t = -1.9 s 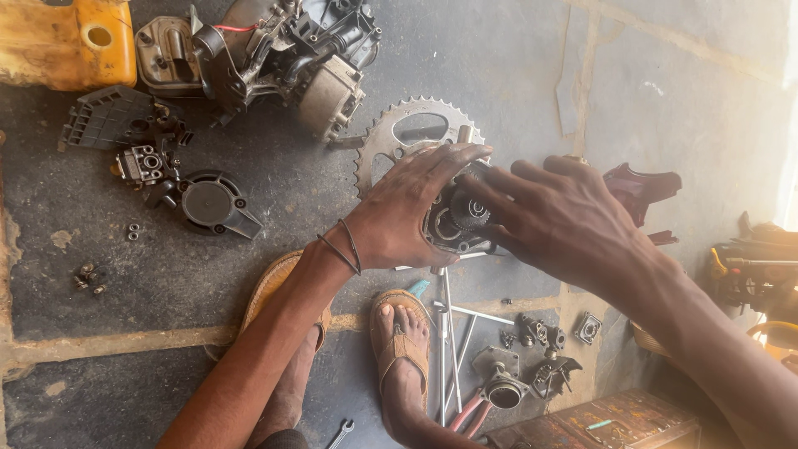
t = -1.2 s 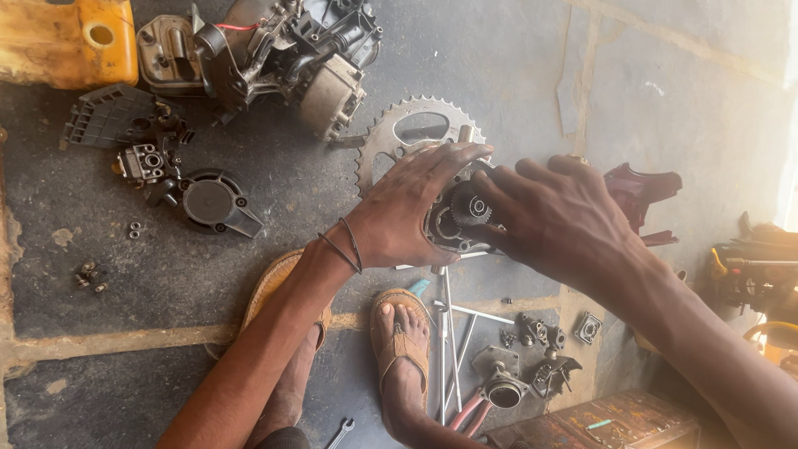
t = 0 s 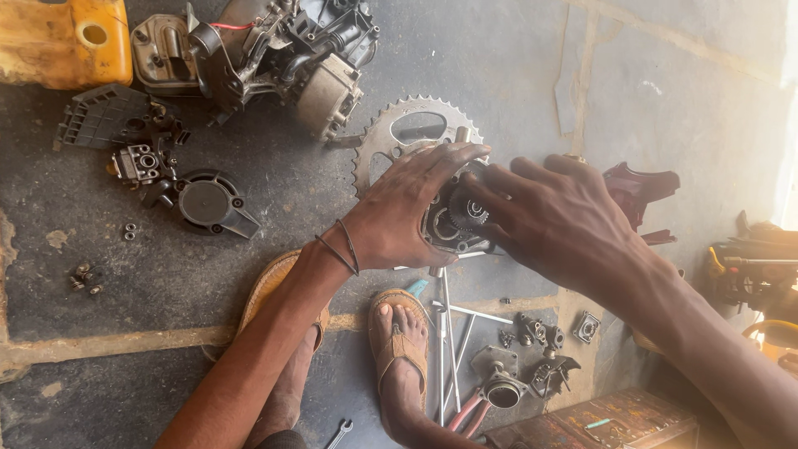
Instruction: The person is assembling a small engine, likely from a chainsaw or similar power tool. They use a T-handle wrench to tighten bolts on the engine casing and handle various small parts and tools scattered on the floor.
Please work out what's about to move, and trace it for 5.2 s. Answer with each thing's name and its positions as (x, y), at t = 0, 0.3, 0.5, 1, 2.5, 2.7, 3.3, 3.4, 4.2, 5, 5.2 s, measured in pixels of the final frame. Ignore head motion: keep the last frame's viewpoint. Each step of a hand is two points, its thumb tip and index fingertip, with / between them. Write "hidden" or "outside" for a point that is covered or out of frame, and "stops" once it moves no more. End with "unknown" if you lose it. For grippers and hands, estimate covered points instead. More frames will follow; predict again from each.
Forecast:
right hand: (468, 235)/(468, 180) (468, 236)/(482, 197) (479, 233)/(467, 191) (489, 231)/(447, 188) (483, 227)/(450, 193) (485, 226)/(461, 175) (498, 226)/(437, 204) (500, 226)/(440, 205) (478, 213)/(490, 201) (486, 199)/(501, 209) (492, 195)/(525, 241)

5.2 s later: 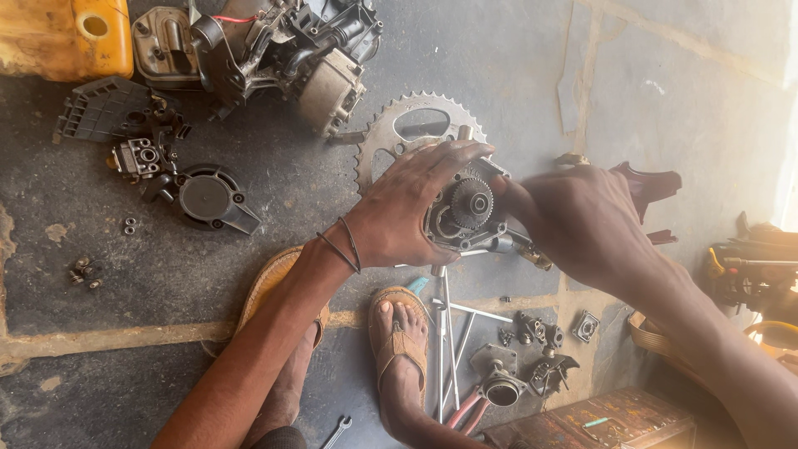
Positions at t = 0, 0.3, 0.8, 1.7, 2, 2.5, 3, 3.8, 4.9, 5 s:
gearbox housing with sprocket: (445, 192) (445, 190) (445, 191) (448, 188) (450, 178) (458, 176) (481, 182) (453, 164) stops
metal cover with clutch drum: (500, 378) (500, 378) (500, 378) (500, 378) (500, 378) (512, 362) (675, 343) (584, 220) (561, 220) (560, 219)
left hand: (462, 265)/(488, 146) (461, 265)/(488, 146) (461, 264)/(486, 148) (460, 265)/(477, 146) (464, 252)/(464, 134) (462, 251)/(463, 135) (479, 315)/(505, 184) (472, 278)/(473, 172) (485, 282)/(496, 148) (474, 275)/(497, 157)
right hand: (497, 191)/(529, 238) (493, 190)/(551, 238) (496, 190)/(513, 210) (553, 321)/(555, 320) (479, 407)/(500, 360) (480, 398)/(486, 359) (587, 350)/(603, 298) (482, 225)/(511, 200) (515, 208)/(506, 174) (516, 205)/(508, 170)

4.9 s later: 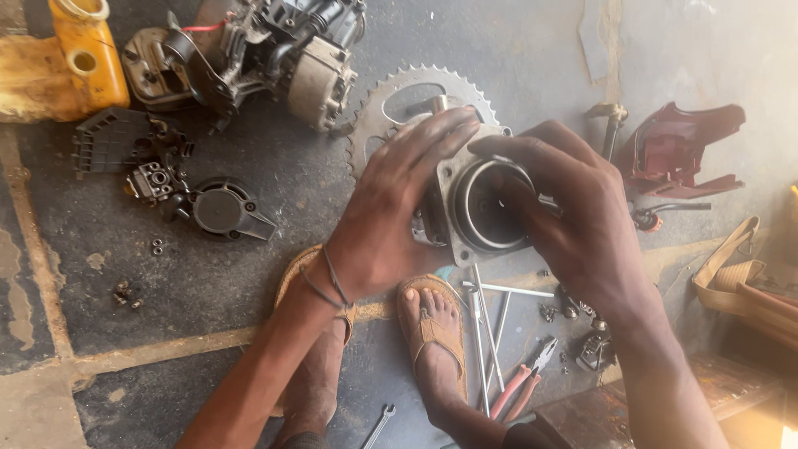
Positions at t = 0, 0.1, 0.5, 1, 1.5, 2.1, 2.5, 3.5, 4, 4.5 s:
metal cover with clutch drum: (486, 197) (490, 196) (489, 198) (478, 199) (471, 204) (476, 207) (478, 208) (469, 218) (464, 217) (471, 219)
left hand: (483, 263)/(469, 120) (473, 257)/(474, 129) (479, 261)/(485, 188) (479, 261)/(482, 192) (481, 262)/(482, 202) (479, 268)/(481, 201) (478, 267)/(480, 199) (472, 265)/(486, 204) (468, 266)/(484, 198) (464, 267)/(481, 206)
right hand: (494, 183)/(482, 146) (496, 179)/(483, 142) (510, 192)/(507, 159) (533, 188)/(533, 182) (509, 198)/(540, 194) (526, 224)/(550, 255) (537, 206)/(544, 204) (504, 213)/(527, 202) (516, 227)/(531, 226) (524, 238)/(536, 260)

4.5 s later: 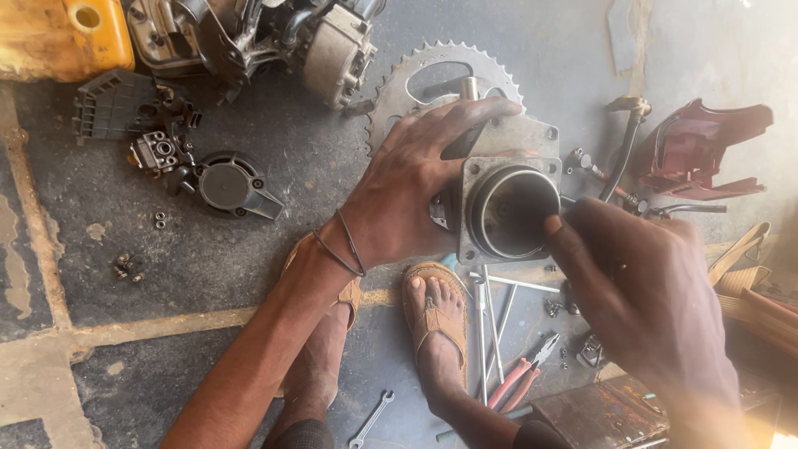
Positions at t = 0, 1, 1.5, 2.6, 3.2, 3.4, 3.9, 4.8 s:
gearbox housing with sprocket: (445, 122) (445, 122) (445, 116) (513, 112) (501, 116) (500, 119) (489, 121) (488, 116)
metal cover with clutch drum: (512, 200) (509, 200) (509, 195) (503, 179) (483, 176) (486, 176) (476, 181) (485, 178)
T-handle socket wrench: (491, 308) (491, 308) (491, 308) (478, 275) (676, 239) (764, 247) (614, 222) (638, 251)
left hand: (484, 251)/(507, 187) (503, 230)/(506, 166) (495, 230)/(503, 165) (506, 246)/(527, 110) (503, 228)/(509, 157) (506, 232)/(514, 146) (493, 248)/(516, 155) (498, 237)/(512, 126)
right hand: (554, 223)/(564, 248) (607, 209)/(626, 145) (545, 140)/(499, 77) (478, 314)/(490, 305) (656, 351)/(665, 322) (687, 361)/(708, 326) (655, 341)/(675, 310) (657, 366)/(667, 334)

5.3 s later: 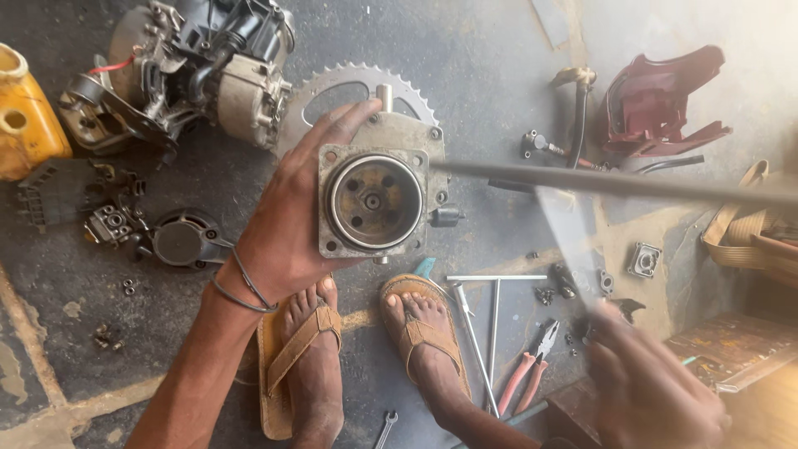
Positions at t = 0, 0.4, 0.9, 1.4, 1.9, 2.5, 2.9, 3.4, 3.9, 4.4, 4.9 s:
gearbox housing with sprocket: (364, 137) (363, 136) (362, 133) (365, 131) (362, 139) (355, 143) (353, 143) (352, 144) (347, 147) (331, 139) (351, 145)
metal cover with clutch drum: (377, 193) (376, 190) (382, 191) (391, 189) (393, 188) (393, 183) (390, 182) (385, 178) (380, 166) (356, 165) (381, 160)
T-handle socket wrench: (567, 231) (645, 239) (648, 273) (606, 265) (600, 272) (619, 259) (633, 252) (576, 242) (713, 224) (690, 171) (714, 190)
left hand: (405, 252)/(388, 131) (398, 254)/(365, 100) (401, 257)/(361, 103) (408, 255)/(370, 108) (386, 247)/(355, 130) (331, 222)/(325, 155) (325, 217)/(323, 156) (308, 212)/(334, 157) (311, 182)/(322, 157) (289, 195)/(299, 174) (309, 176)/(322, 148)
right hand: (613, 341)/(622, 308) (608, 352)/(613, 313) (621, 357)/(624, 327) (620, 360)/(627, 336) (606, 361)/(614, 331) (614, 353)/(615, 325) (597, 349)/(601, 322) (597, 339)/(602, 308) (622, 328)/(630, 295) (603, 318)/(612, 284) (610, 318)/(621, 277)

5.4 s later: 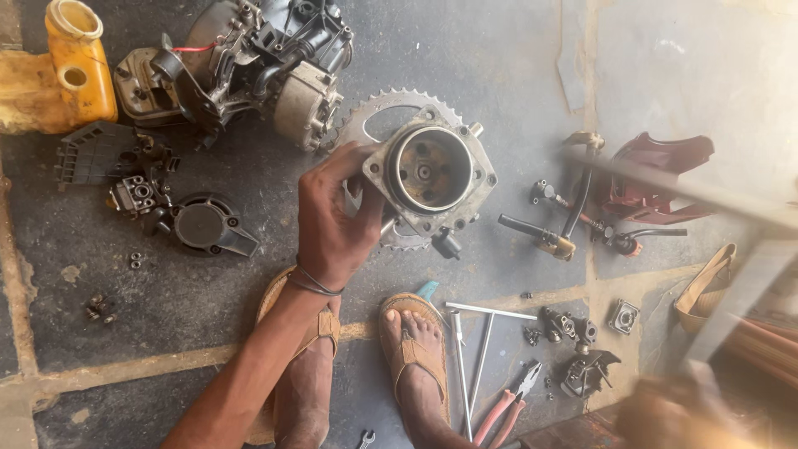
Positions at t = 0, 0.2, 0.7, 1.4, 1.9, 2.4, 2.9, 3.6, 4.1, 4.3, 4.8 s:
gearbox housing with sprocket: (409, 162) (406, 160) (407, 159) (407, 176) (410, 180) stops
metal cover with clutch drum: (430, 172) (430, 165) (430, 164) (431, 149) (434, 138) stops
T-handle socket wrench: (746, 274) (641, 248) (669, 258) (578, 261) (465, 292) (470, 302) stops
bunch of small dark bolts: (532, 335) (532, 335) (532, 335) (532, 335) (532, 335) hidden hidden (535, 341) (502, 336) (429, 332) (373, 299)
left hand: (393, 166)/(395, 164) (391, 160)/(395, 161) (390, 157)/(393, 151) (394, 133)/(405, 137) (393, 119)/(401, 126) (294, 229)/(291, 208) (337, 273)/(341, 264) (365, 290)/(371, 285) (424, 306)/(430, 320) (420, 307)/(425, 327) (367, 280)/(374, 301)
right hand: (624, 354)/(638, 318) (626, 355)/(643, 318) (617, 361)/(632, 323) (570, 360)/(581, 332) (475, 345)/(477, 322) (501, 338)/(510, 318) (522, 339)/(532, 322) (519, 337)/(521, 329) (476, 341)/(474, 329) (430, 359)/(427, 339) (519, 322)/(531, 317)

